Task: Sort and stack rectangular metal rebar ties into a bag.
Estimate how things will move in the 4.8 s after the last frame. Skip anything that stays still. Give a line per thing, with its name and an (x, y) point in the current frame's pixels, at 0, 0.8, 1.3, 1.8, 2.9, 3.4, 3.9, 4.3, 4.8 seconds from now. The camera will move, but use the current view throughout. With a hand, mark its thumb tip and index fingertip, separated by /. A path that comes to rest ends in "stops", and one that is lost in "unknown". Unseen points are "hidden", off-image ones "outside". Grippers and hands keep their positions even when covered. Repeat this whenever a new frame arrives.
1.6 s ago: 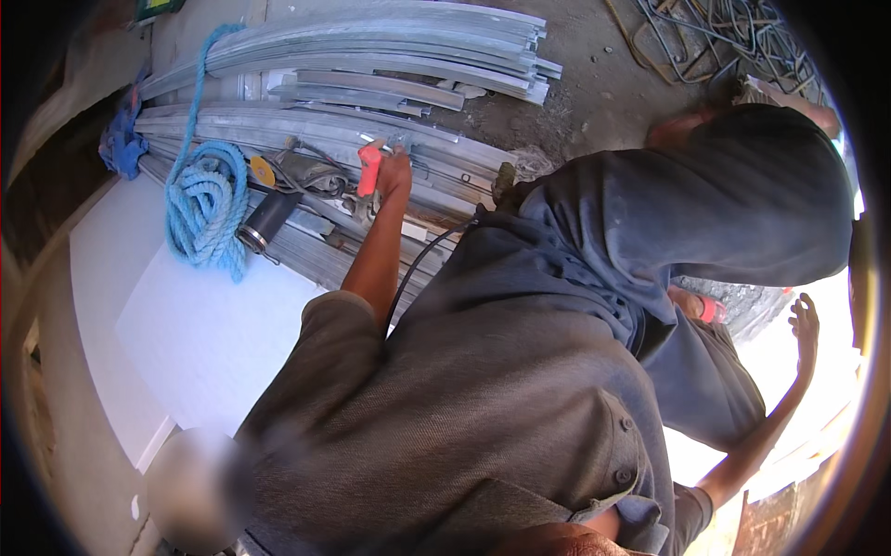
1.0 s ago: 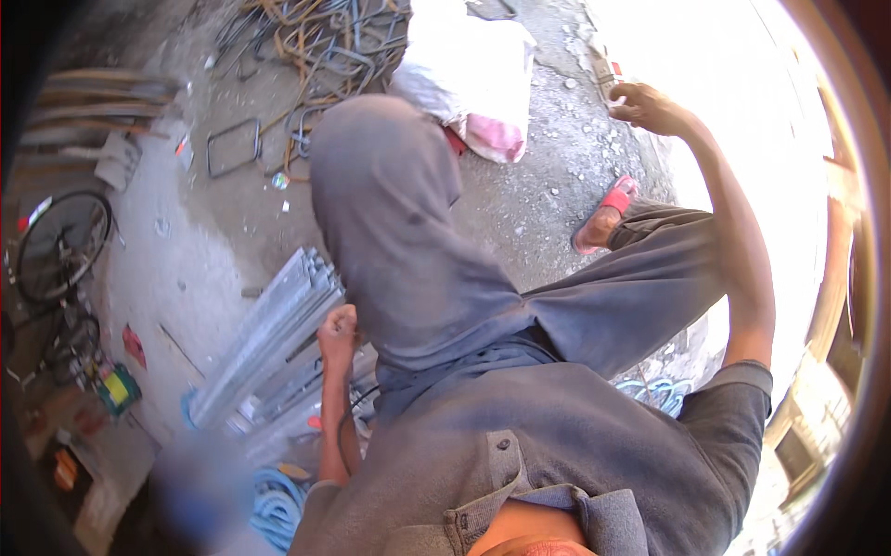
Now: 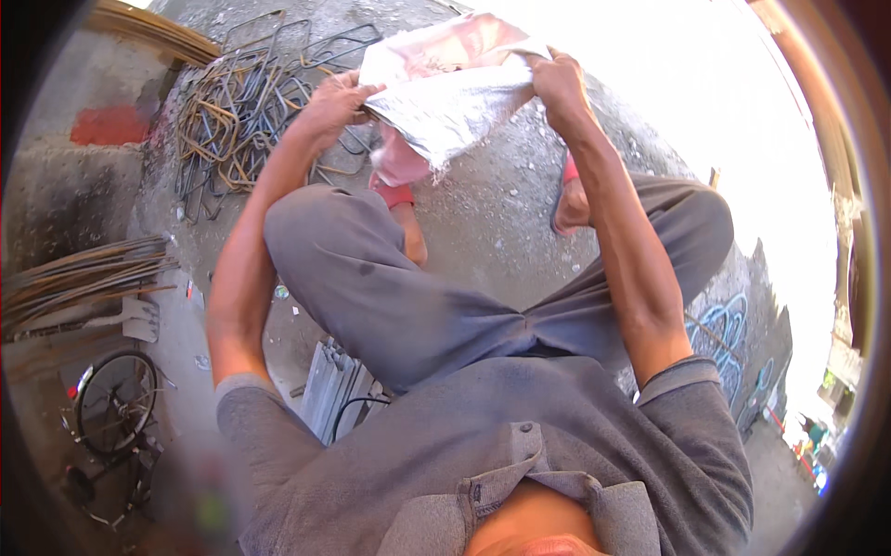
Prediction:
white woven sack: (445, 90) (461, 180) (480, 153) (498, 157) (476, 145) (468, 141) (470, 142) (473, 150) (477, 150)
gray rectangular rebar tie: hidden hidden hidden hidden hidden (310, 134) (438, 101) (499, 166) (487, 166)
left hand: (383, 85)/(386, 86) (439, 139)/(427, 134) (412, 126)/(412, 134) (449, 135)/(426, 134) (324, 179)/(330, 185) (278, 149)/(269, 152) (363, 70)/(384, 77) (480, 120)/(495, 133) (458, 129)/(467, 133)
right hand: (526, 58)/(534, 52) (514, 189)/(541, 172) (545, 79)/(570, 62) (577, 115)/(585, 112) (567, 120)/(551, 95) (556, 113)/(541, 90) (559, 108)/(548, 90) (568, 128)/(555, 101) (572, 128)/(557, 105)

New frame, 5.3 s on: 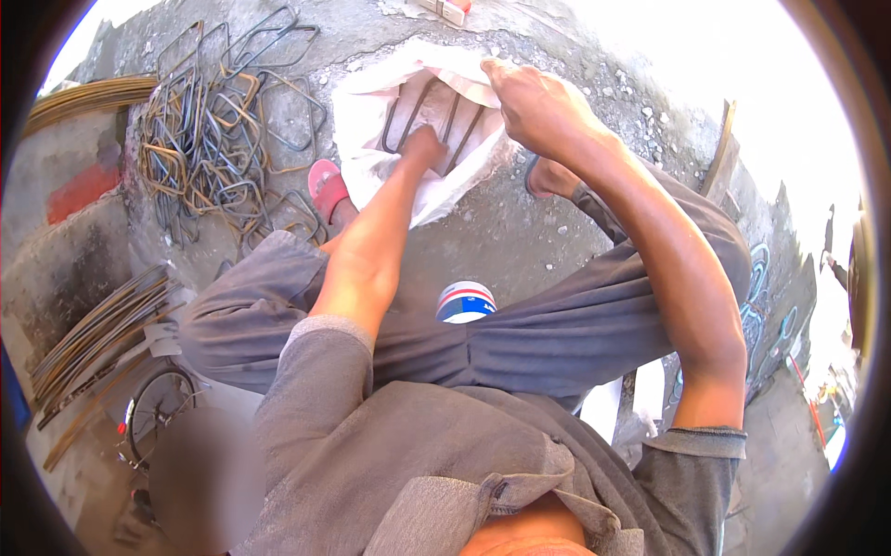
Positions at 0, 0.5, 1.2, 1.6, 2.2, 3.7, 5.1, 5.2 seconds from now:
white woven sack: (418, 125) (425, 131) (436, 119) (439, 132) (437, 129) (424, 137) stops
gray rectangular rebar tie: (439, 125) (452, 118) (457, 109) hidden hidden (447, 133) stops
rusty rectangular rebar tie: hidden hidden hidden hidden hidden (267, 200) (377, 128) (386, 121)
left hand: (444, 145)/(433, 136) (469, 167)/(466, 161) (477, 144)/(475, 142) (484, 180)/(487, 172) (351, 98)/(360, 63) (274, 224)/(278, 228) (267, 90)/(281, 91) (268, 82)/(269, 80)
right hand: (512, 95)/(490, 66) (524, 107)/(505, 82) (514, 115)/(495, 86) (495, 101)/(492, 81) (484, 104)/(507, 66) (555, 83)/(532, 52) (482, 32)/(482, 61) (492, 28)/(491, 64)

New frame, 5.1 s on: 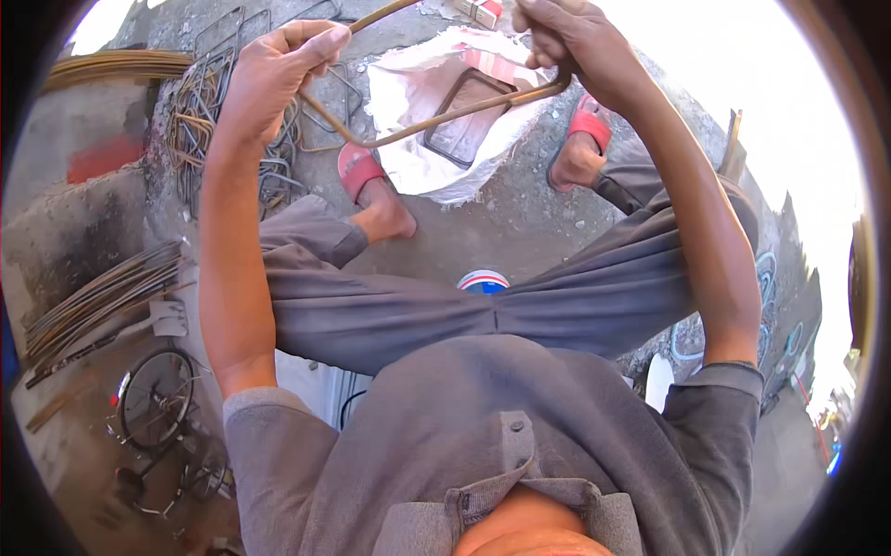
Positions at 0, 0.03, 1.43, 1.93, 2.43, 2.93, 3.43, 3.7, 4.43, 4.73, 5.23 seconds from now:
white woven sack: (457, 114) (457, 114) (462, 124) (456, 123) (454, 126) (460, 125) (458, 117) (464, 119) (495, 106) (490, 97) (488, 114)
rusty rectangular rebar tie: (429, 67) (436, 63) (426, 121) (463, 92) (464, 114) stops
left hand: (327, 36)/(333, 46) (327, 32)/(322, 37) (443, 127)/(438, 117) (462, 94)/(461, 92) (454, 147)/(456, 145) (454, 136)/(438, 141) (411, 164)/(398, 174) (413, 160)/(402, 162) (150, 272)/(146, 256) (330, 219)/(314, 227) (314, 174)/(311, 185)
right hand: (514, 6)/(512, 31) (522, 1)/(521, 31) (534, 77)/(530, 62) (533, 69)/(532, 63) (537, 77)/(529, 67) (538, 79)/(529, 67) (552, 104)/(558, 104) (556, 96)/(558, 95) (567, 88)/(578, 73) (541, 90)/(556, 73) (570, 113)/(574, 80)

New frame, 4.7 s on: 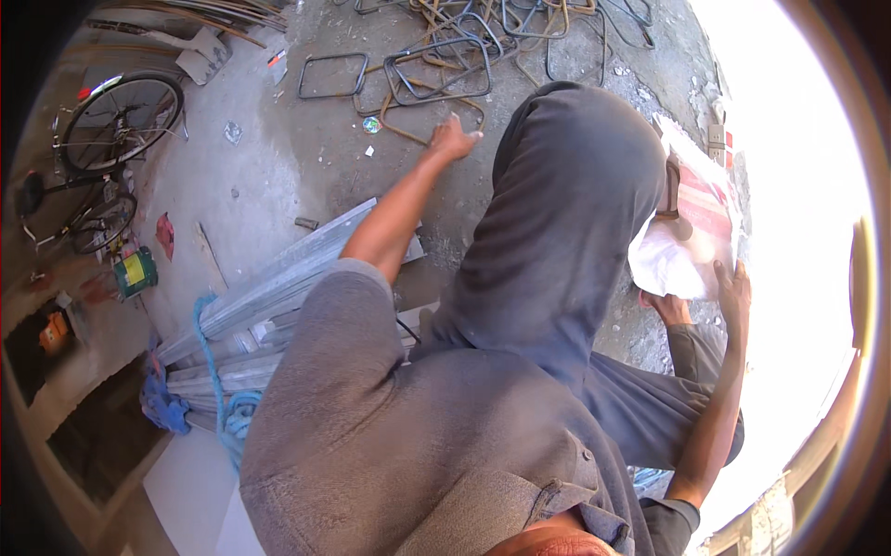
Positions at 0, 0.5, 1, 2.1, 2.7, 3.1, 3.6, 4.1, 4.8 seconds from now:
white woven sack: (685, 215) (673, 221) (672, 224) (687, 231) (676, 208) (679, 207) (676, 199) (679, 208) (673, 209)
dark steel rectangular rebar tie: (439, 71) (451, 69) outside (684, 250) (650, 197) (650, 185) (645, 189) (634, 183) (633, 185)
left hand: (474, 128)/(448, 116) (510, 87)/(494, 88) unknown
right hand: (719, 260)/(729, 258) (714, 288)/(732, 274) (728, 254)/(728, 242) (698, 240)/(691, 240) (720, 257)/(718, 251) (730, 255)/(727, 249) (732, 257)/(730, 251) (732, 270)/(732, 255) (730, 269)/(728, 257)

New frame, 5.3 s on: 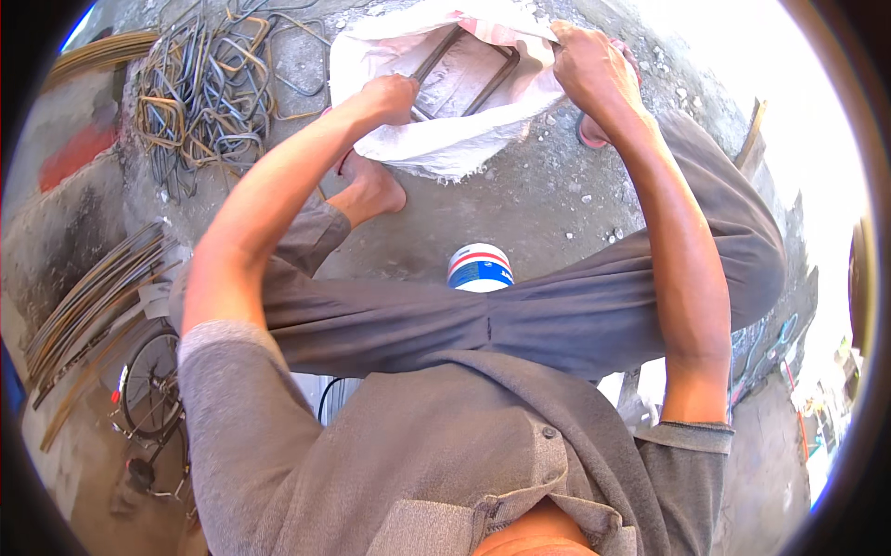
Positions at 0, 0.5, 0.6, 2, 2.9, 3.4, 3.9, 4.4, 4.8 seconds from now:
blue-gray ribbed rebar tie: hidden hidden hidden hidden (445, 55) (514, 73) (432, 49) (461, 70) (453, 89)
left hand: (399, 106)/(399, 95) (384, 110)/(370, 110) (389, 117)/(374, 118) (198, 47)/(194, 71) outside/(301, 45) (461, 143)/(439, 88) (400, 69)/(402, 66) (421, 89)/(420, 79) (435, 103)/(432, 112)
right hand: (568, 49)/(555, 33) (560, 17)/(555, 14) (551, 6)/(552, 5) (534, 28)/outside outside outside outside/(503, 12) (558, 24)/(584, 21) (563, 30)/(564, 30)

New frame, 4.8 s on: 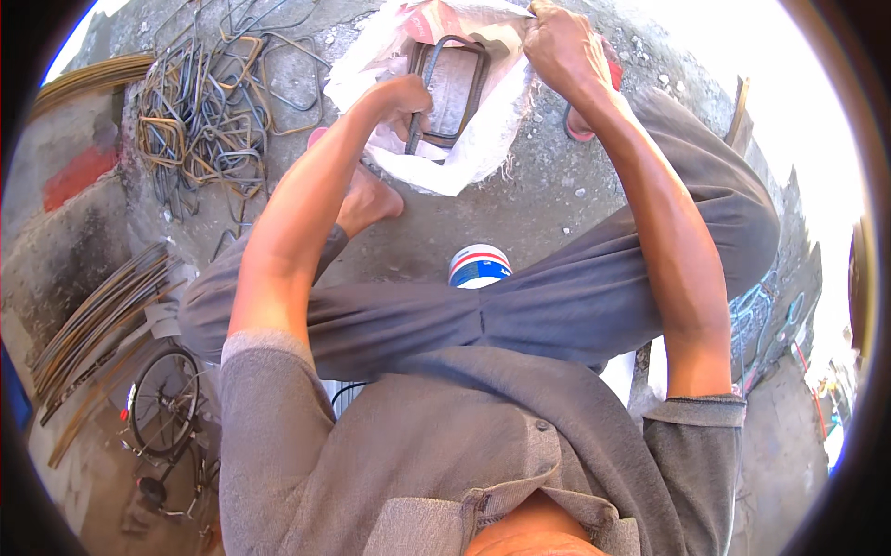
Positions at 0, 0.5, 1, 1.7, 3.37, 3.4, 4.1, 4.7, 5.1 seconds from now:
white woven sack: (434, 95) (443, 88) (438, 94) (430, 86) (427, 127) (427, 127) (427, 127) (442, 98) (428, 91)
dark gray ribbed rebar tie: hidden hidden hidden hidden (303, 70) (345, 63) (438, 89) (458, 85) (440, 94)
left hand: (430, 108)/(427, 117) (420, 94)/(415, 90) (413, 82)/(409, 81) (247, 62)/(249, 69) (171, 89)/(178, 84) (216, 53)/(218, 49) (419, 58)/(409, 38) (424, 45)/(415, 42) (429, 53)/(417, 53)
right hand: (541, 27)/(543, 27) (542, 29)/(544, 33) (541, 29)/(548, 34) (539, 27)/(549, 22) outside outside (442, 42)/(454, 10) (544, 31)/(535, 21) (530, 29)/(525, 22)

